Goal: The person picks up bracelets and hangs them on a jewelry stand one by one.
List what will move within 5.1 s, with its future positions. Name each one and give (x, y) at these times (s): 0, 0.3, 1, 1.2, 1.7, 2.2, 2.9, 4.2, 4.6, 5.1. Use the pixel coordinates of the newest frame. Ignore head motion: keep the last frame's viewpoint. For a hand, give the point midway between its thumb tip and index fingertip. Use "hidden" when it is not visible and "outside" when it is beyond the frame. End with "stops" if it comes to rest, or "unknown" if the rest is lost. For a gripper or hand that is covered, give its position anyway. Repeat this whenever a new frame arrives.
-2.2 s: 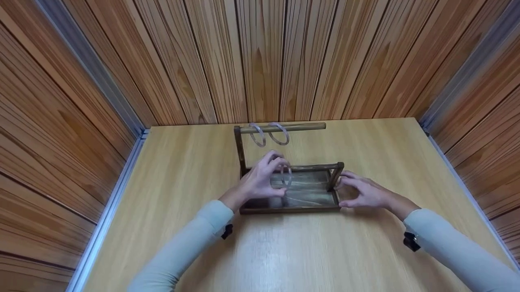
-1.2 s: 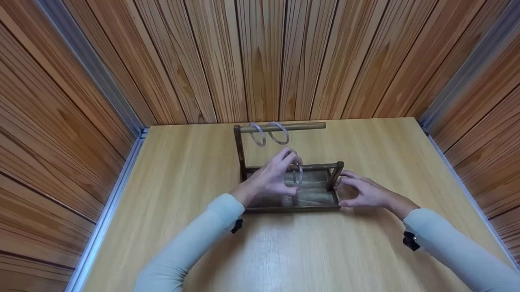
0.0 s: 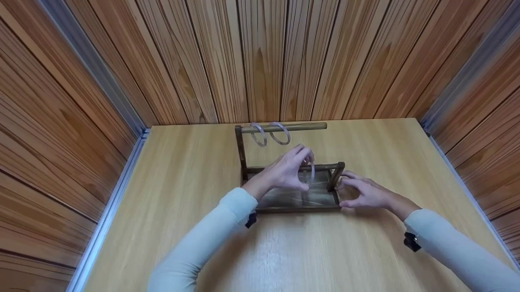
pale lilac bead bracelet: (311, 170) (316, 171) (327, 169) stops
left hand: (315, 175) (319, 175) (330, 171) (334, 172) (332, 171) (332, 173) (332, 171) (325, 169) (316, 170) (302, 174)

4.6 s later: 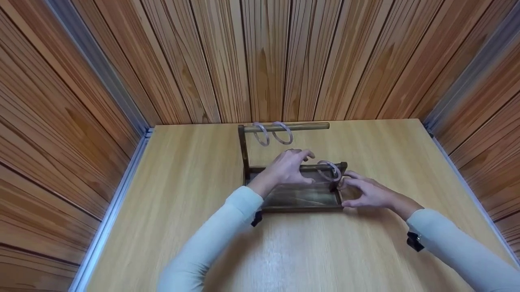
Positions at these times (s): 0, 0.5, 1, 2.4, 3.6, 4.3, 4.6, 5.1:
left hand: (318, 170) (304, 174) (289, 178) (280, 192) stops

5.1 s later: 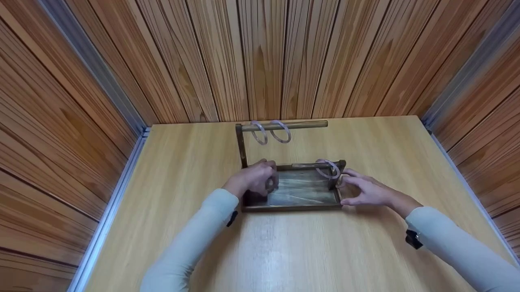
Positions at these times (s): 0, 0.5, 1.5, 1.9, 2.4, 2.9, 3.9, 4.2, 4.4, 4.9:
translucent pinkish bead bracelet: (271, 182) (272, 181) (274, 181) (276, 179) (279, 178) (284, 174) (302, 170) (305, 168) (307, 168) (310, 169)
left hand: (274, 191) (277, 187) (283, 184) (286, 183) (289, 181) (294, 179) (311, 175) (314, 174) (316, 173) (318, 174)

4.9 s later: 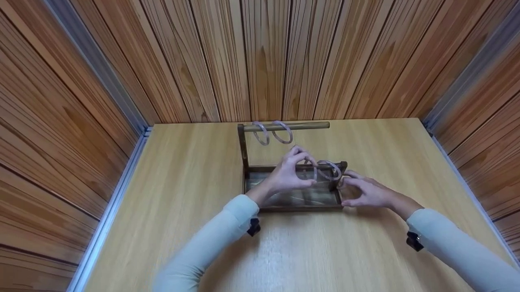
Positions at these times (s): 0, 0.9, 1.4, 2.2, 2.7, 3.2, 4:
left hand: (320, 175) (318, 176) (319, 176) (318, 174) (308, 173) (294, 177) (269, 183)

